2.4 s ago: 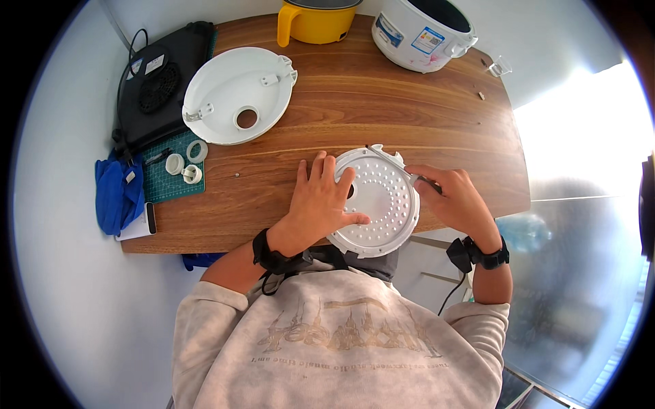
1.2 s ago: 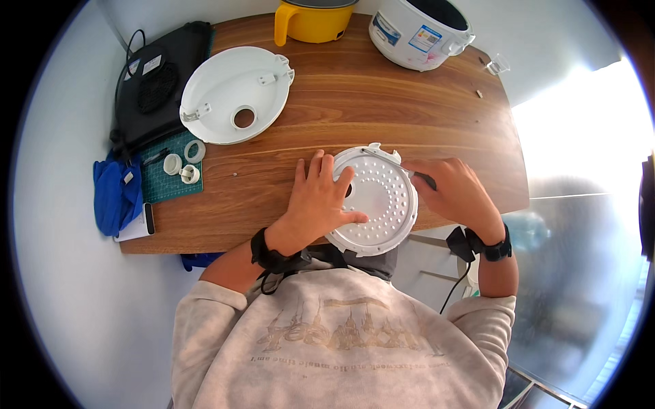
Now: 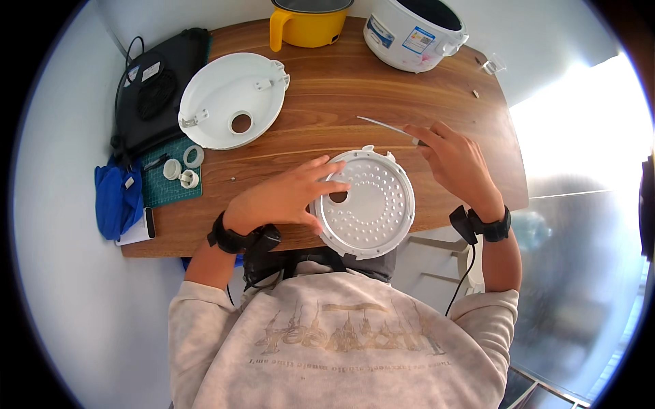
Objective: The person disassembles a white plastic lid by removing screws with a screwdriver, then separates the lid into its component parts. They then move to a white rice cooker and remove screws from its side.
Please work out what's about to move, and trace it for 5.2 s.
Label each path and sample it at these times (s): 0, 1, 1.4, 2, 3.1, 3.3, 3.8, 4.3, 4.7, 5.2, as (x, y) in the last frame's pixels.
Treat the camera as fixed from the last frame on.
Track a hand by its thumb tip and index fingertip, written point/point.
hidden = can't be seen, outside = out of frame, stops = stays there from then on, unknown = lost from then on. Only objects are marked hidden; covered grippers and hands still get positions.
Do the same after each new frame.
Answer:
round white inner lid with dimpled metal plate: (363, 202) (376, 171) (379, 170) (378, 170) (379, 170) (377, 169) (378, 160) (372, 149) (353, 130) (353, 130)
gray and white screwdriver: (409, 136) (386, 172) (391, 172) (386, 172) (375, 124) (378, 129) (402, 172) (401, 173) (396, 177) (392, 179)
left hand: (318, 225)/(342, 189) (338, 176)/(333, 140) (343, 182)/(345, 141) (343, 182)/(346, 141) (344, 182)/(347, 143) (344, 182)/(346, 143) (348, 184)/(342, 150) (336, 179)/(338, 159) (333, 171)/(328, 153) (333, 170)/(326, 152)
right hand: (423, 151)/(411, 131) (397, 180)/(385, 173) (400, 177)/(386, 170) (395, 177)/(382, 171) (392, 125)/(385, 128) (399, 132)/(386, 131) (417, 181)/(406, 166) (415, 181)/(405, 167) (409, 179)/(392, 168) (404, 180)/(388, 171)

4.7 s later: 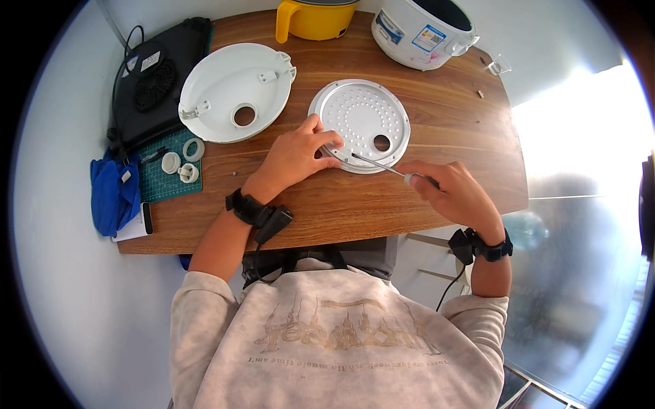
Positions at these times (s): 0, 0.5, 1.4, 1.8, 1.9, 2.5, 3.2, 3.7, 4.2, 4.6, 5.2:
gray and white screwdriver: (403, 176) (398, 178) (392, 147) (390, 141) (402, 136) (401, 181) (398, 179) (396, 156) (390, 135) (419, 138) (413, 148)
right hand: (416, 179)/(400, 167) (411, 179)/(396, 170) (414, 153)/(396, 145) (409, 145)/(398, 139) (418, 152)/(407, 139) (413, 184)/(396, 172) (409, 183)/(394, 170) (413, 163)/(397, 156) (414, 134)/(387, 133) (429, 153)/(422, 133) (417, 160)/(414, 143)

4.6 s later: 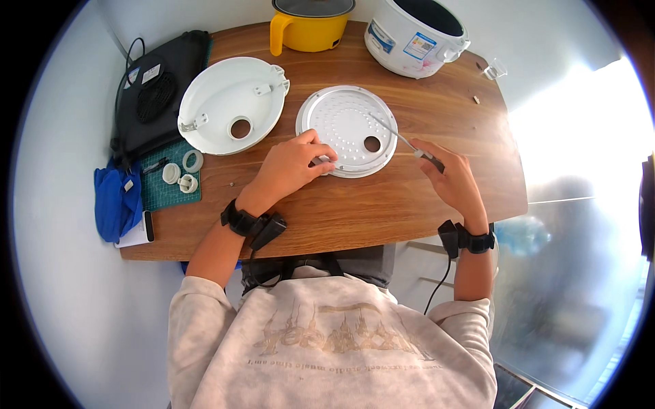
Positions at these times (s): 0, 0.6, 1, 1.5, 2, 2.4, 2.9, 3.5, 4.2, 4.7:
gray and white screwdriver: (411, 146) (406, 157) (406, 166) (410, 181) (410, 182) (410, 181) (413, 178) (407, 172) (400, 157) (403, 162)
left hand: (331, 169)/(331, 162) (337, 168)/(333, 165) (332, 169)/(332, 161) (330, 165)/(338, 152) (342, 160)/(354, 145) stops
right hand: (421, 161)/(414, 141) (411, 168)/(407, 152) (412, 177)/(411, 161) (419, 194)/(420, 181) (420, 191)/(420, 181) (419, 190)/(418, 180) (422, 188)/(419, 176) (411, 182)/(408, 173) (409, 151)/(415, 143) (412, 153)/(429, 154)

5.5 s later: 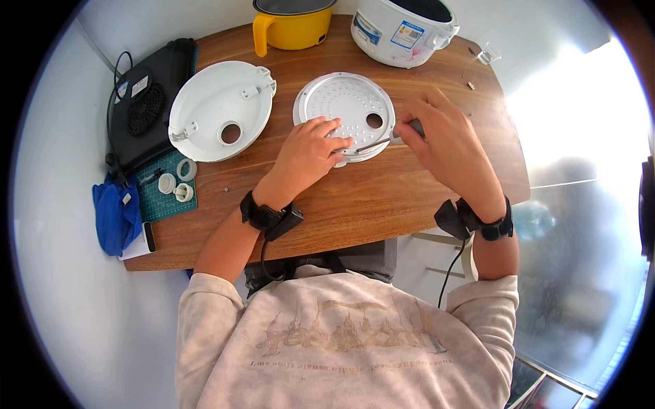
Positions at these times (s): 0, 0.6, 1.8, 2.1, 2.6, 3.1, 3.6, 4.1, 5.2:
gray and white screwdriver: (393, 138) (382, 134) (411, 148) (417, 151) (392, 153) (388, 158) (389, 155) (389, 150) (381, 156)
right hand: (401, 128)/(410, 121) (388, 120)/(396, 114) (405, 133)/(420, 120) (423, 145)/(439, 135) (405, 152)/(427, 142) (394, 154)/(420, 145) (396, 151)/(422, 145) (399, 140)/(422, 135) (387, 150)/(409, 147)

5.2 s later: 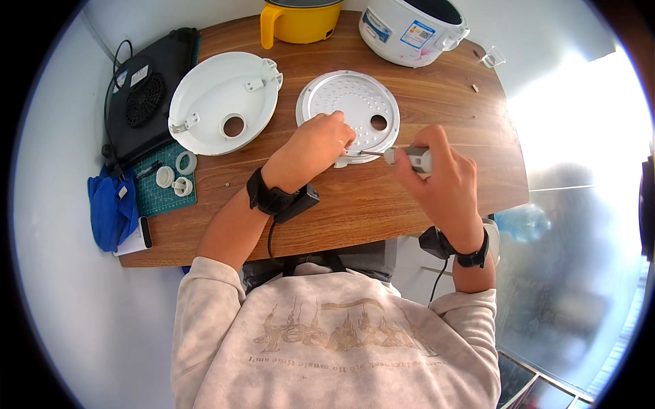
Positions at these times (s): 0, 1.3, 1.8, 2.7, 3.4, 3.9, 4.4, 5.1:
gray and white screwdriver: (390, 155) (390, 141) (392, 132) (382, 127) (374, 141) (381, 133) (381, 131) (398, 143)
right hand: (396, 149)/(419, 147) (394, 130)/(418, 121) (398, 122)/(420, 107) (382, 118)/(398, 94) (380, 145)/(379, 119) (383, 127)/(400, 99) (380, 124)/(398, 100) (414, 143)/(427, 126)

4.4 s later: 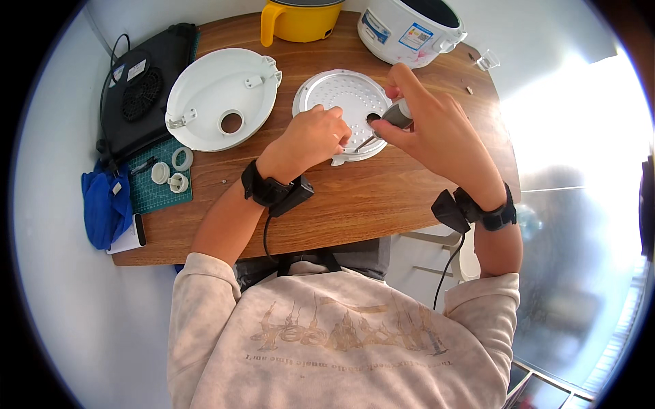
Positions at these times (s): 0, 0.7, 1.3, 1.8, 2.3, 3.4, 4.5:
gray and white screwdriver: (380, 130) (395, 141) (393, 144) (393, 144) (395, 143) (381, 132) (429, 134)
left hand: (337, 150)/(339, 145) (335, 151)/(340, 145) (336, 151)/(339, 145) (335, 152)/(339, 145) (335, 153)/(339, 145) (335, 152)/(338, 145) (353, 149)/(355, 145)
right hand: (378, 123)/(397, 100) (411, 142)/(424, 126) (410, 144)/(424, 128) (407, 143)/(424, 128) (411, 142)/(426, 125) (383, 127)/(399, 108) (440, 134)/(456, 113)

